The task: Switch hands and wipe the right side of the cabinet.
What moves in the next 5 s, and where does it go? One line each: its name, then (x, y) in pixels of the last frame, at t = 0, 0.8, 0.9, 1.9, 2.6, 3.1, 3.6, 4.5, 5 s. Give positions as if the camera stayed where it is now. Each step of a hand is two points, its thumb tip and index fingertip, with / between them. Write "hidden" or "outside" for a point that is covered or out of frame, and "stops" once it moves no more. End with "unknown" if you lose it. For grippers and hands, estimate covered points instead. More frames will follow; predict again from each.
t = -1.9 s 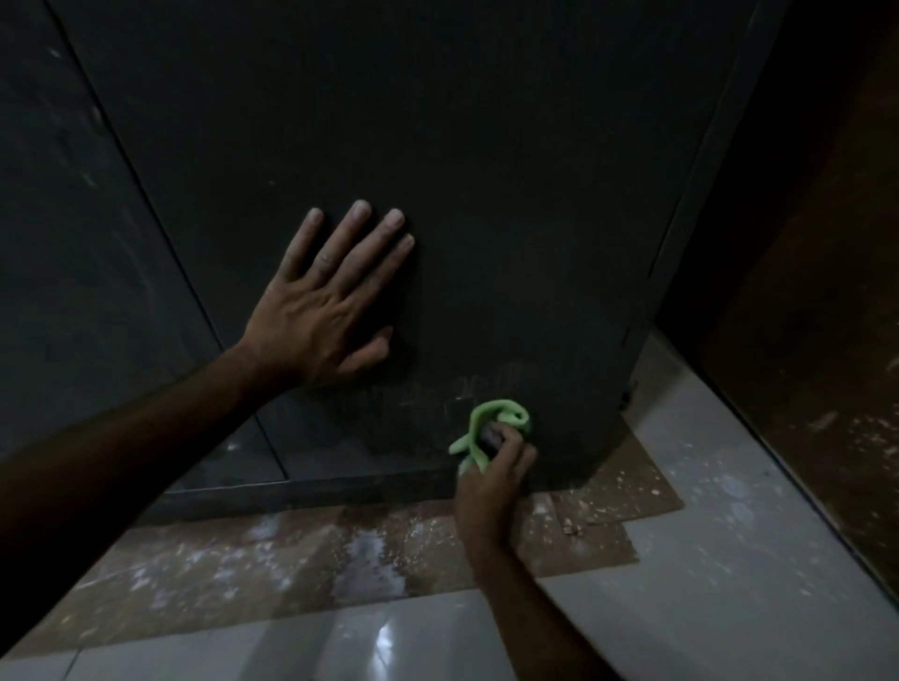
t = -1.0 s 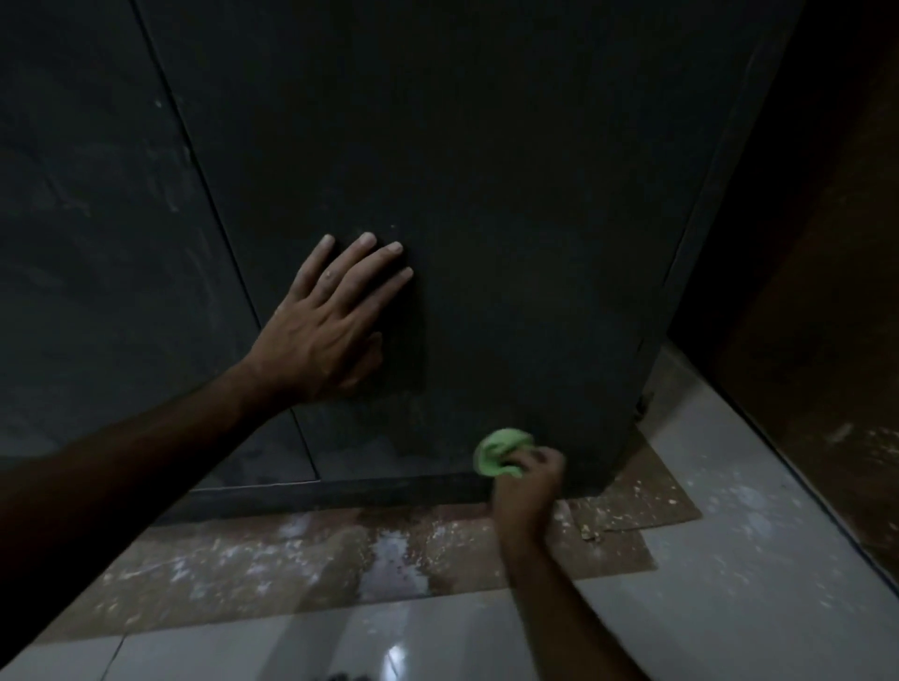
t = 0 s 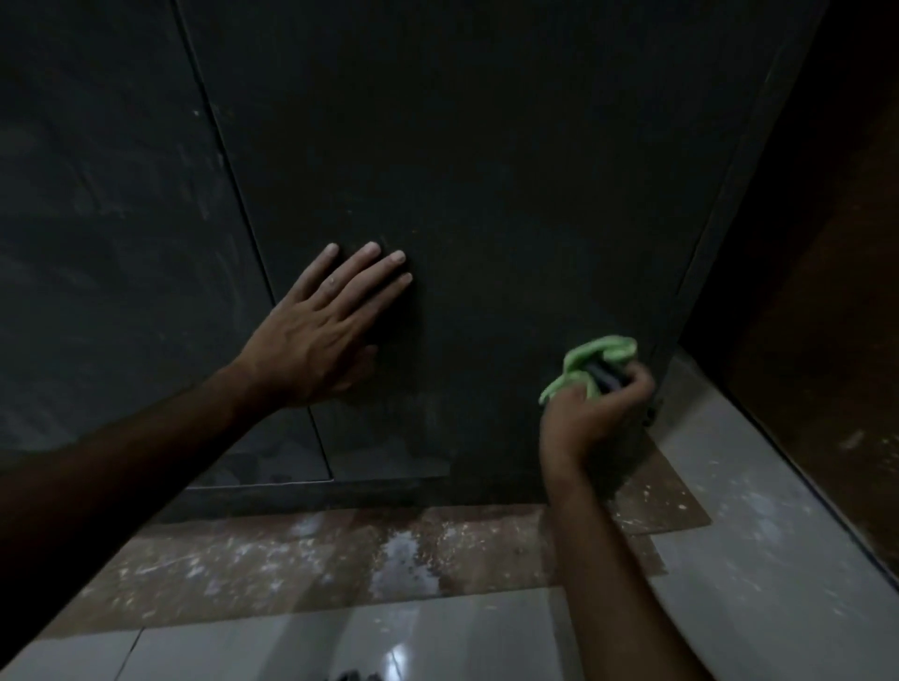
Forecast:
green and gray cleaning cloth: (591, 368) (448, 453) (488, 432) (421, 489) (458, 502) (379, 486) (358, 430) (339, 412) (373, 105)
left hand: (375, 341)/(397, 267) (334, 322)/(344, 255) (333, 324)/(344, 256) (331, 332)/(344, 266) (330, 332)/(341, 265) (310, 327)/(320, 265) (309, 316)/(318, 263) (252, 278)/(254, 220) (244, 280)/(239, 212)
right hand: (578, 390)/(623, 365) (472, 488)/(449, 451) (501, 459)/(488, 425) (430, 499)/(436, 476) (453, 493)/(457, 488) (382, 475)/(385, 468) (364, 420)/(377, 413) (340, 454)/(317, 438) (374, 153)/(379, 69)

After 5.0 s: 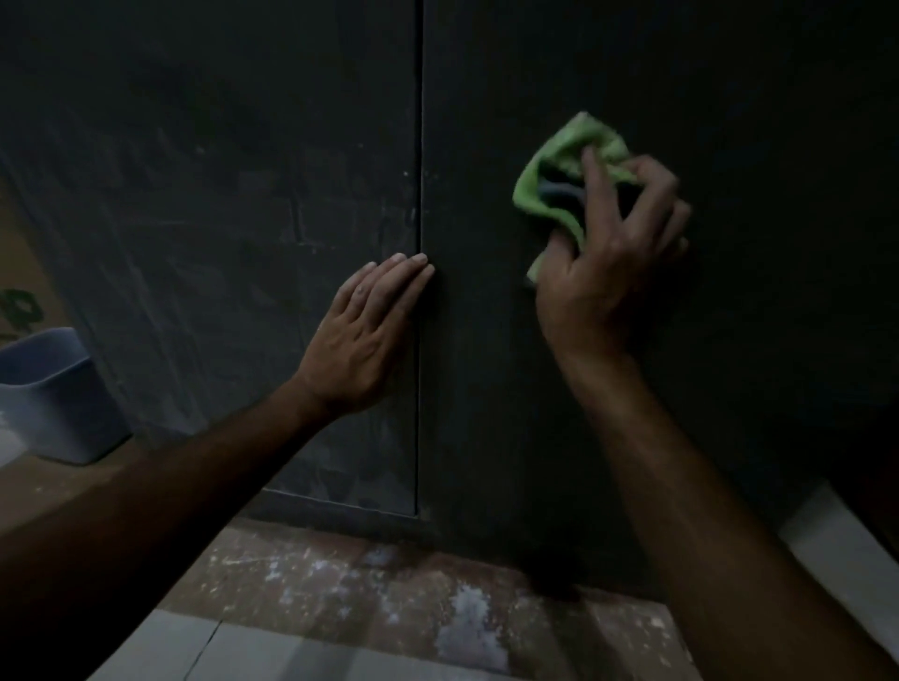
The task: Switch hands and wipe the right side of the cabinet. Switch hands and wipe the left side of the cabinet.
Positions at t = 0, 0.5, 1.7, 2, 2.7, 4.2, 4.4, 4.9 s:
green and gray cleaning cloth: (572, 183) (548, 312) (444, 481) (441, 491) (567, 560) (499, 393) (456, 390) (457, 404)
left hand: (401, 320)/(415, 260) (406, 320)/(418, 262) (434, 390)/(444, 319) (440, 392)/(445, 318) (447, 390)/(443, 312) (493, 361)/(496, 356) (430, 340)/(443, 345) (403, 386)/(428, 374)
right hand: (560, 226)/(587, 152) (553, 347)/(542, 292) (442, 533)/(428, 510) (431, 535)/(413, 506) (572, 623)/(552, 584) (519, 347)/(495, 348) (496, 349)/(480, 342) (473, 340)/(455, 344)

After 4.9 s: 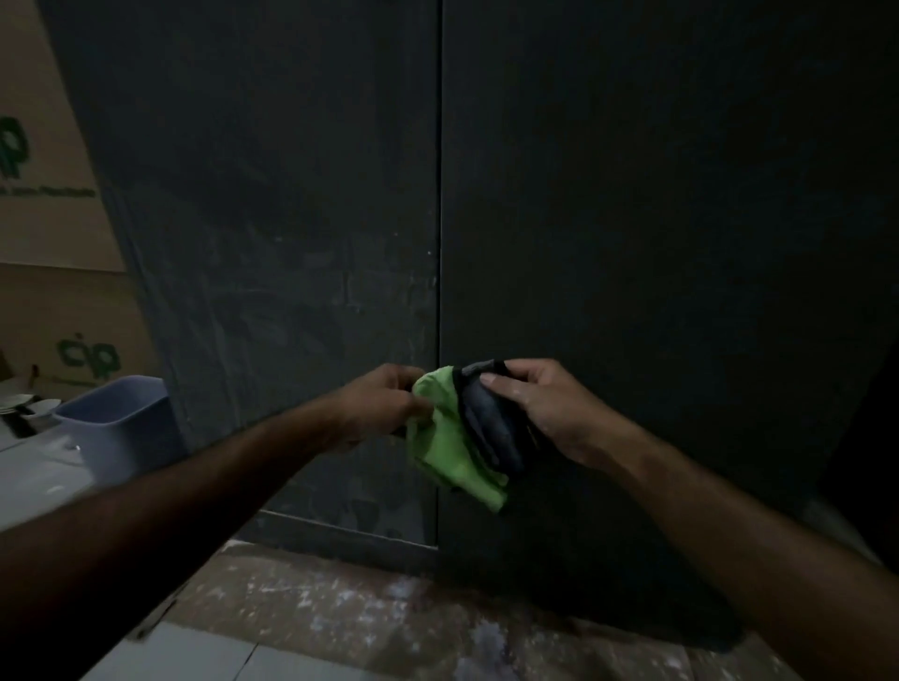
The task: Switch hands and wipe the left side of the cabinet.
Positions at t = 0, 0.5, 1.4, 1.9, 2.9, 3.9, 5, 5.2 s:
green and gray cleaning cloth: (469, 428) (450, 442) (406, 355) (424, 199) (371, 268) (265, 303) (129, 206) (250, 304)
left hand: (426, 414)/(447, 404) (446, 395)/(460, 386) (404, 343)/(410, 332) (436, 217)/(412, 157) (369, 281)/(352, 253) (265, 307)/(255, 289) (136, 220)/(98, 212) (251, 307)/(237, 291)
right hand: (481, 376)/(467, 380) (487, 370)/(489, 382) (432, 331)/(431, 318) (530, 311)/(539, 275) (412, 288)/(400, 235) (409, 286)/(396, 233) (401, 287)/(396, 231) (401, 289)/(395, 233)

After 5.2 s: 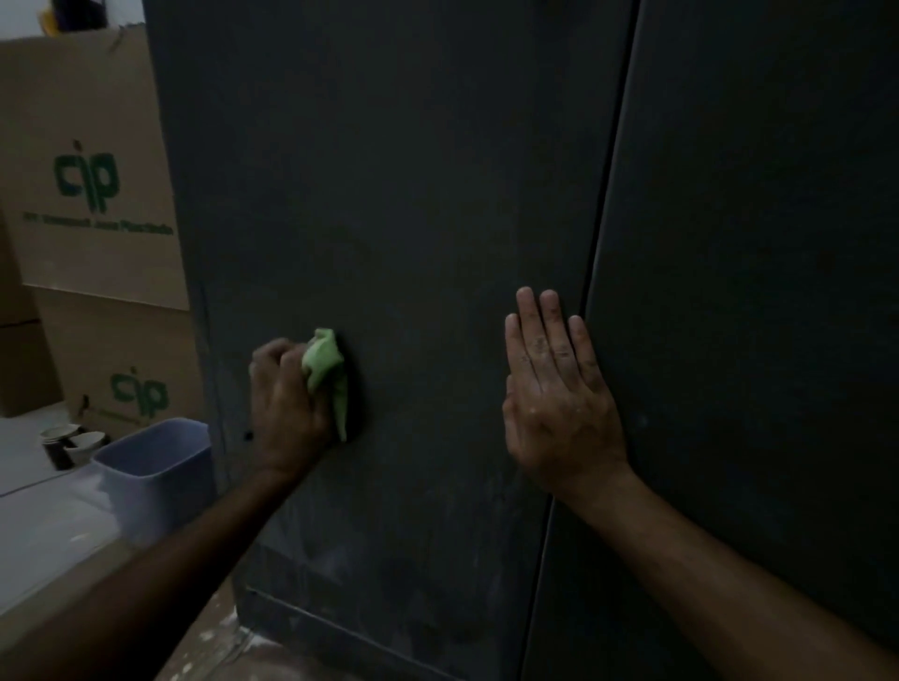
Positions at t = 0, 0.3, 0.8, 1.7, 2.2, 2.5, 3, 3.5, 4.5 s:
green and gray cleaning cloth: (324, 371) (255, 299) (303, 392) (345, 289) (294, 306) (225, 172) (278, 195) (432, 238) (613, 362)
left hand: (326, 375)/(311, 355) (258, 311)/(220, 299) (300, 405)/(272, 389) (336, 301)/(333, 278) (330, 343)/(283, 298) (257, 176)/(198, 153) (302, 211)/(267, 178) (454, 271)/(430, 222) (635, 400)/(646, 341)
right hand: (520, 375)/(524, 306) (520, 375)/(525, 305) (517, 375)/(521, 307) (518, 377)/(520, 309) (517, 379)/(519, 312) (514, 382)/(515, 315) (517, 383)/(519, 315) (588, 383)/(575, 324) (710, 430)/(706, 369)

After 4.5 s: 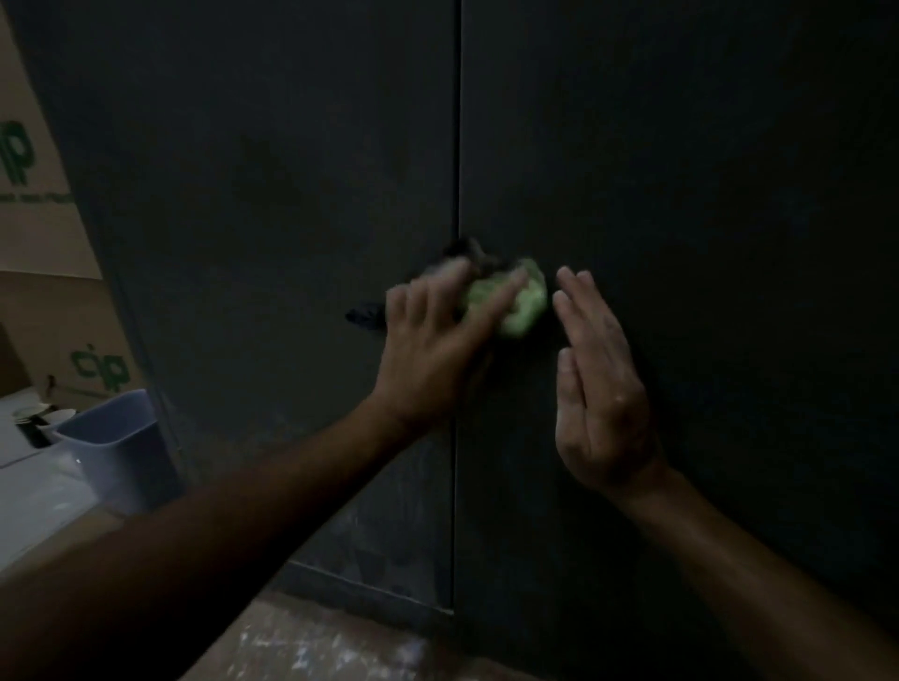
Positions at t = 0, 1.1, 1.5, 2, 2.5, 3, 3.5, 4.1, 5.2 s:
green and gray cleaning cloth: (485, 292) (400, 483) (491, 542) (439, 540) (436, 543) (431, 582) (397, 593) (347, 580) (375, 510)
left hand: (509, 328)/(511, 269) (411, 511)/(403, 464) (500, 571)/(505, 518) (448, 556)/(454, 514) (456, 561)/(436, 529) (441, 595)/(435, 579) (412, 605)/(394, 605) (368, 585)/(347, 582) (413, 527)/(374, 491)
right hand: (566, 348)/(562, 290) (515, 398)/(511, 332) (516, 406)/(508, 338) (527, 413)/(507, 349) (476, 515)/(447, 465) (468, 513)/(440, 464) (470, 513)/(438, 466) (474, 510)/(441, 466) (463, 508)/(437, 458)

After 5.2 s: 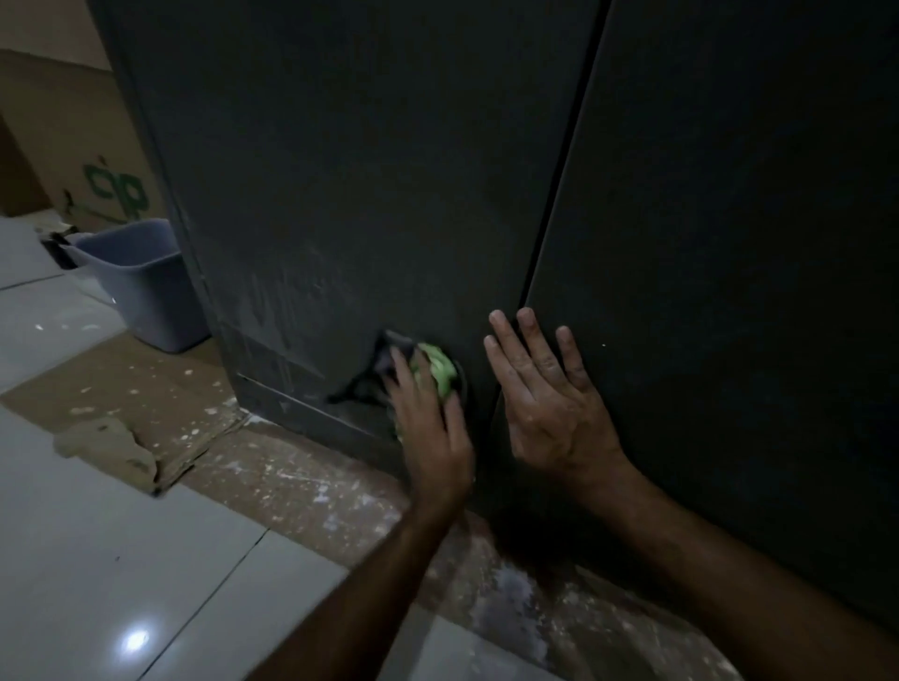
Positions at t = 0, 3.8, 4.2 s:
green and gray cleaning cloth: (416, 371) (265, 385) (279, 335)
left hand: (453, 395)/(418, 349) (257, 378)/(244, 385) (314, 343)/(271, 316)
right hand: (516, 383)/(497, 323) (398, 359)/(375, 322) (397, 365)/(361, 319)

